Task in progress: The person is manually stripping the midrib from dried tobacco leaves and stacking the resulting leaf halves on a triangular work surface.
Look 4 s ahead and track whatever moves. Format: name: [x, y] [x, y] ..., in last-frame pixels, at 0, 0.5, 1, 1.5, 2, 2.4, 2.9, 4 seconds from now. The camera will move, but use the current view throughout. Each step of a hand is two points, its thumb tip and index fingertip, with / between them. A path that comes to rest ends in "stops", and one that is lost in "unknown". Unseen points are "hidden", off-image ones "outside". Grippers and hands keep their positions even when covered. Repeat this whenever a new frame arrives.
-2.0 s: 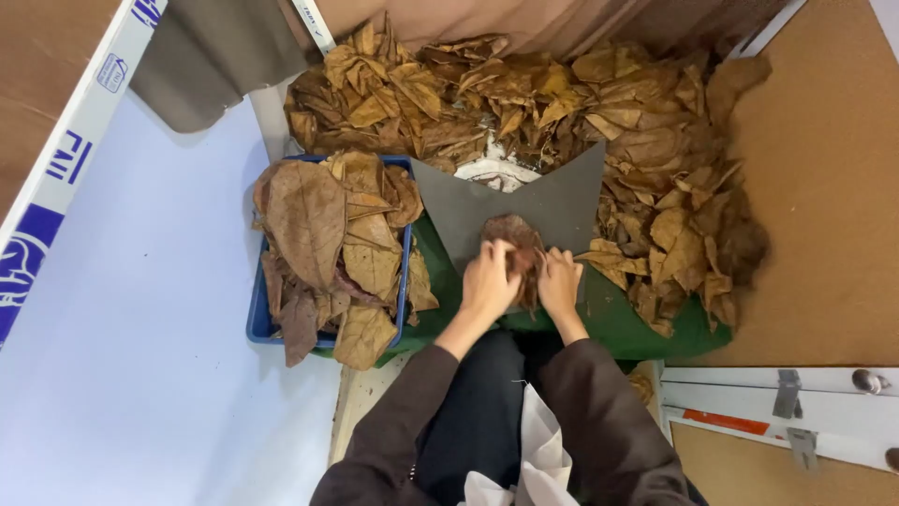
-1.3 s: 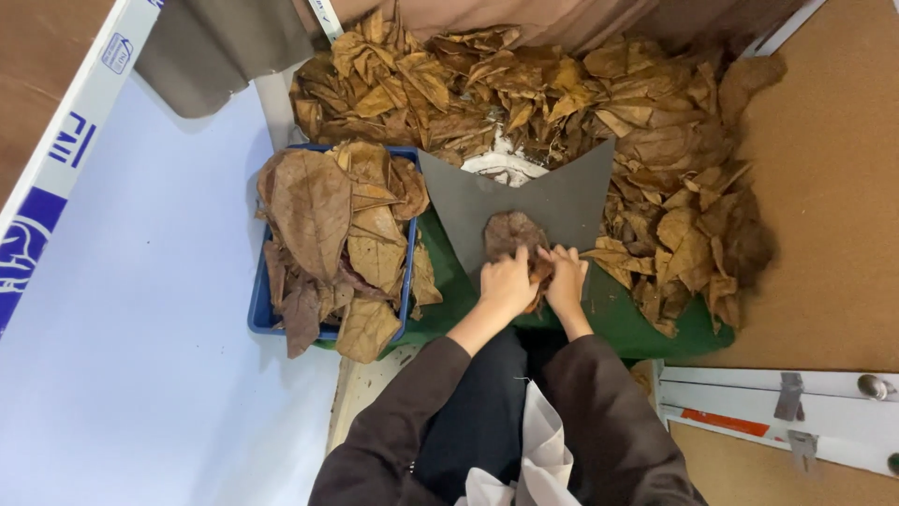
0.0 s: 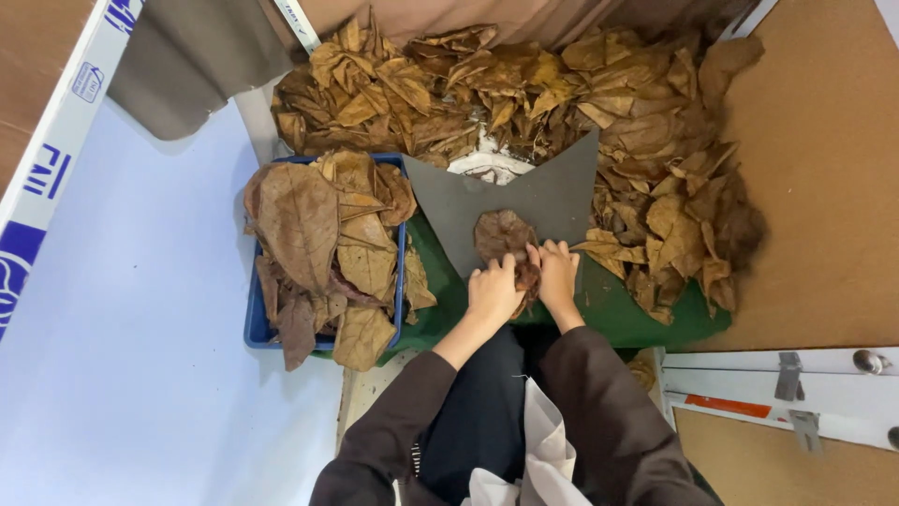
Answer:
crumpled brown-orange wiping cloth: [524, 274] [470, 220] [469, 259] [486, 215] [521, 272] [500, 241] [489, 207] [540, 252]
dark brown oval leaf: [506, 245] [525, 243] [505, 247] [509, 241] [507, 240] [516, 244] [515, 245] [513, 235]
left hand: [524, 289]/[509, 263] [473, 211]/[455, 209] [474, 256]/[460, 248] [495, 223]/[478, 203] [521, 287]/[506, 260] [506, 252]/[488, 228] [488, 213]/[475, 196] [529, 246]/[524, 240]
right hand: [526, 249]/[538, 270] [550, 236]/[553, 250] [515, 258]/[520, 254] [526, 260]/[535, 269] [533, 261]/[534, 278] [533, 257]/[538, 267] [533, 256]/[535, 273] [528, 281]/[555, 245]

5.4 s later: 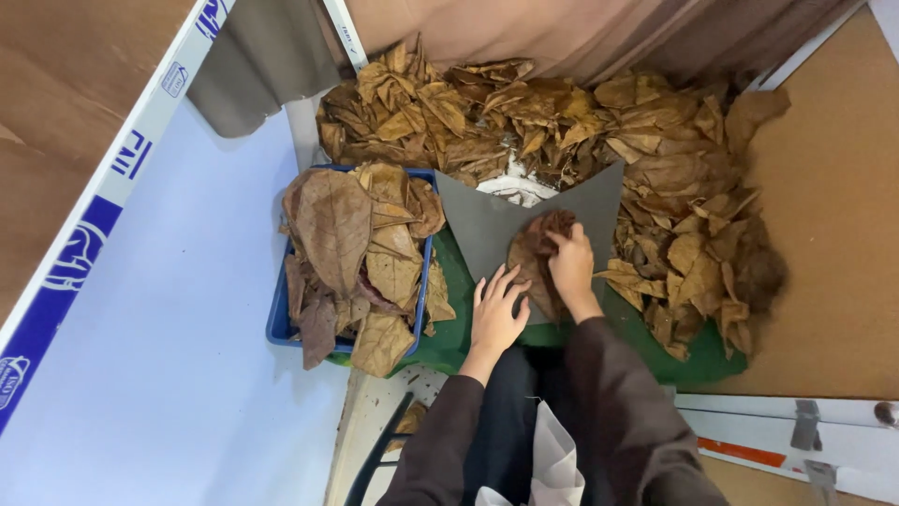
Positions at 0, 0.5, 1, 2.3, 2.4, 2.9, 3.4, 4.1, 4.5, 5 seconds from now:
crumpled brown-orange wiping cloth: [552, 229] [543, 282] [560, 266] [580, 235] [580, 236] [574, 237] [572, 241] [608, 253] [559, 287] [509, 235]
dark brown oval leaf: [532, 264] [539, 253] [534, 256] [332, 212] stops
small tan leaf: hidden hidden hidden hidden hidden [636, 270] [637, 273] [519, 262] [521, 258] [509, 271]
left hand: [525, 300]/[529, 286] [526, 306]/[518, 288] [524, 299]/[527, 276] [348, 232]/[325, 215] [372, 241]/[348, 221] [656, 300]/[664, 286] [681, 281]/[691, 275] [529, 288]/[510, 273] [532, 305]/[524, 278] [524, 300]/[521, 284]
right hand: [558, 251]/[549, 235] [552, 304]/[545, 285] [562, 282]/[557, 269] [575, 255]/[575, 230] [575, 254]/[576, 229] [570, 260]/[575, 230] [570, 263]/[574, 234] [585, 263]/[603, 252] [560, 310]/[555, 283] [526, 244]/[515, 233]

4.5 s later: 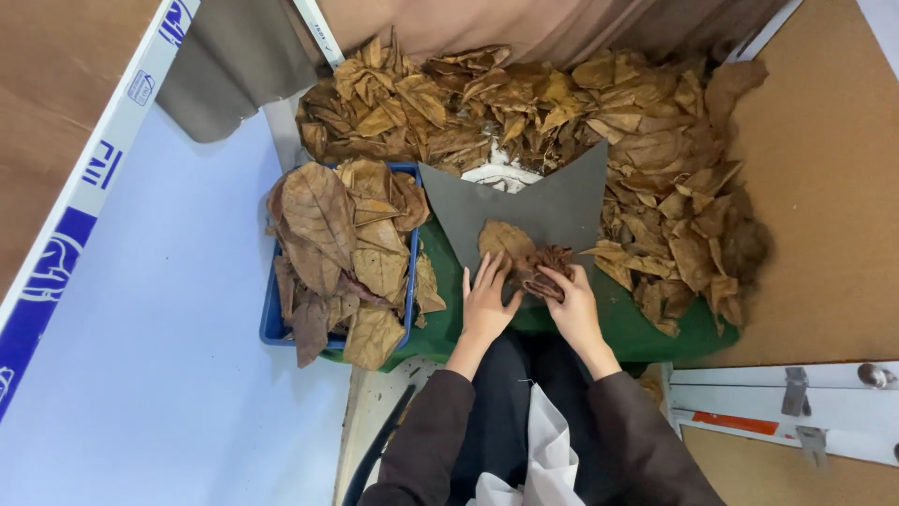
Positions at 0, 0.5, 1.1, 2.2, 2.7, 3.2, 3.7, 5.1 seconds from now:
crumpled brown-orange wiping cloth: [545, 273] [494, 224] [497, 239] [533, 242] [485, 218] [519, 254] [525, 232] [525, 259]
small tan leaf: [506, 246] [495, 260] [483, 258] [499, 249] [493, 253] [494, 240] [499, 237] [505, 226]
left hand: [519, 292]/[509, 266] [511, 287]/[507, 272] [511, 290]/[506, 285] [516, 287]/[510, 281] [513, 283]/[509, 278] [514, 285]/[505, 270] [510, 270]/[509, 258] [517, 242]/[519, 239]
right hand: [547, 295]/[541, 269] [512, 232]/[500, 221] [511, 250]/[499, 236] [538, 253]/[525, 240] [500, 223]/[488, 215] [527, 268]/[523, 250] [526, 256]/[529, 232] [524, 263]/[537, 261]

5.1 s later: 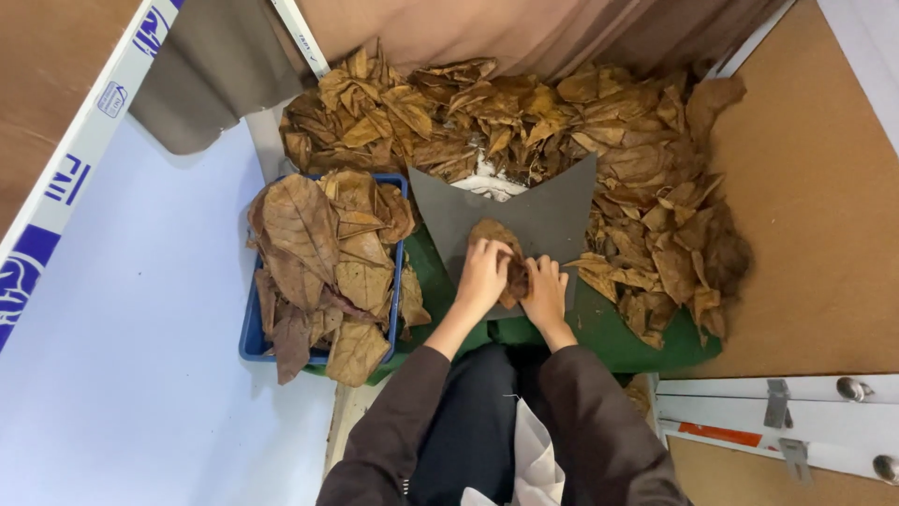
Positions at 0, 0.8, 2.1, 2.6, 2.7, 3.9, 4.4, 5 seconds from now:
crumpled brown-orange wiping cloth: [513, 275] [503, 275] [461, 254] [445, 267] [445, 265] [516, 298] [500, 290] [501, 274]
small tan leaf: [493, 242] [494, 242] [495, 251] [517, 232] [511, 228] [497, 246] stops
left hand: [505, 258]/[507, 256] [498, 257]/[501, 255] [464, 246]/[451, 237] [442, 248]/[424, 240] [443, 246]/[427, 236] [517, 287]/[511, 278] [506, 267]/[499, 262] [503, 257]/[494, 250]
right hand: [512, 279]/[526, 277] [520, 288]/[525, 274] [510, 281]/[520, 284] [534, 267]/[534, 258] [521, 276]/[518, 263] [517, 294]/[528, 298] stops

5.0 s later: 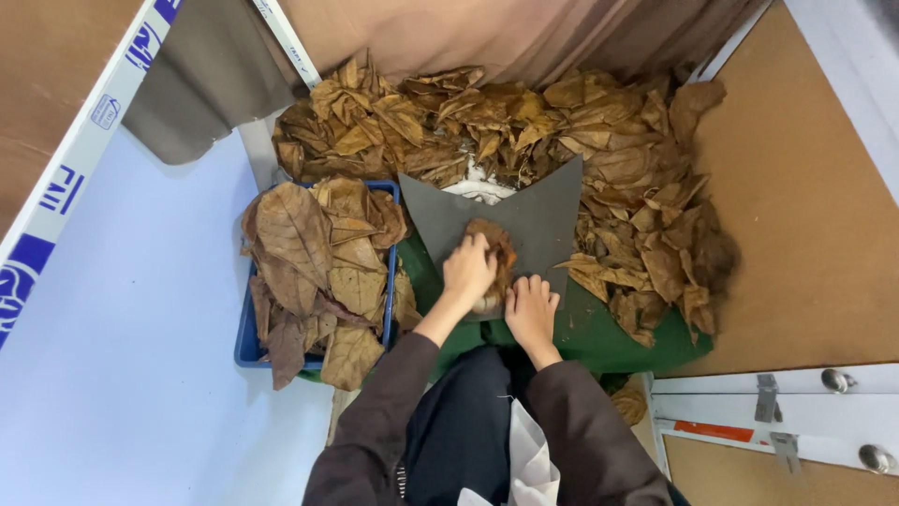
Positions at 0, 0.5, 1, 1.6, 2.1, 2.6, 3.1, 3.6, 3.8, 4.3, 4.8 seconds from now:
crumpled brown-orange wiping cloth: [492, 274] [465, 238] [512, 283] [543, 278] [495, 275] [517, 224] [498, 228] [506, 277] [514, 234] [487, 230] [477, 261]
small tan leaf: [492, 246] [489, 254] [484, 240] [488, 250] [494, 255] [495, 268] [492, 270] [494, 253] [493, 264] [492, 267] [493, 249]
left hand: [493, 256]/[484, 251] [464, 225]/[454, 224] [495, 272]/[492, 255] [510, 301]/[493, 283] [505, 307]/[488, 293] [503, 300]/[488, 270] [502, 297]/[488, 268] [499, 298]/[488, 269] [499, 297]/[488, 268] [500, 297]/[488, 269] [499, 305]/[474, 271]
right hand: [507, 291]/[517, 298] [506, 289]/[516, 299] [518, 310]/[526, 275] [537, 289]/[553, 275] [512, 292]/[502, 265] [518, 232]/[523, 218] [508, 245]/[506, 222] [518, 294]/[515, 268] [524, 253]/[520, 230] [505, 242]/[495, 223] [496, 273]/[483, 255]

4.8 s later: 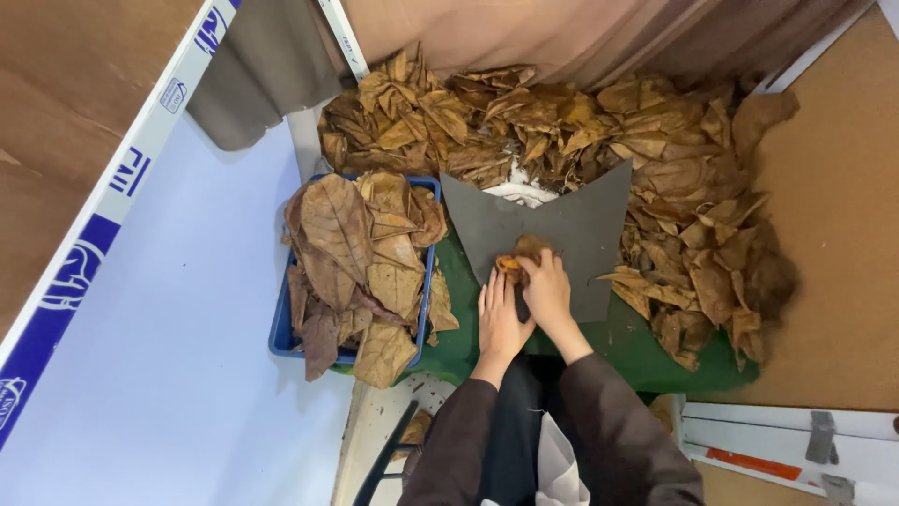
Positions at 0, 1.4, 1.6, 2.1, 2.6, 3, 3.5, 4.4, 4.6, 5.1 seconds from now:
crumpled brown-orange wiping cloth: [514, 267] [575, 261] [578, 261] [577, 258] [580, 270] [577, 267] [573, 263] [547, 288] [519, 300] [554, 221]
small tan leaf: [531, 256] [526, 262] [419, 230] [329, 218] [330, 226] stops
long folded brown leaf: hidden hidden hidden hidden hidden [665, 164] [684, 151] [533, 256] [536, 261] [539, 265]
pointed golden-brown leaf: hidden hidden hidden hidden hidden hidden [719, 154] [612, 220] stops
left hand: [534, 314]/[511, 277] [515, 300]/[514, 279] [420, 277]/[413, 254] [393, 244]/[366, 223] [623, 204]/[620, 191] [651, 179]/[646, 160] [634, 164]/[649, 159] [535, 316]/[530, 294] [528, 314]/[517, 299] [534, 313]/[531, 292]
right hand: [532, 281]/[521, 261] [580, 278]/[587, 254] [581, 279]/[587, 255] [579, 279]/[586, 251] [574, 279]/[586, 253] [587, 270]/[594, 258] [567, 282]/[580, 257] [549, 303]/[553, 279] [533, 318]/[524, 288] [562, 234]/[559, 211]

